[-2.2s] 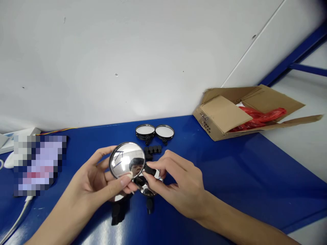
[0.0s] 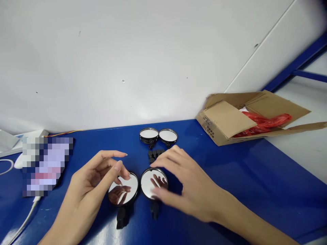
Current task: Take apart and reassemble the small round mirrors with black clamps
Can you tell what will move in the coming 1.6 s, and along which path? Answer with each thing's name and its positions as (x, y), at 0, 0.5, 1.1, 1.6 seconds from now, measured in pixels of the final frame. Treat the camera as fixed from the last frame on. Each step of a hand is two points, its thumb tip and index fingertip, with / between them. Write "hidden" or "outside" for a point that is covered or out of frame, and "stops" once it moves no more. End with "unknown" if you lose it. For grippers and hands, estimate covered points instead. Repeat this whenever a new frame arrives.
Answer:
small round mirror with black clamp: (168, 135) (168, 135) (170, 130) (129, 176)
left hand: (124, 161)/(124, 156) (128, 161)/(127, 161) (127, 161)/(127, 159) (140, 173)/(133, 152)
right hand: (154, 191)/(154, 172) (170, 146)/(164, 144) (174, 143)/(169, 142) (158, 184)/(144, 193)

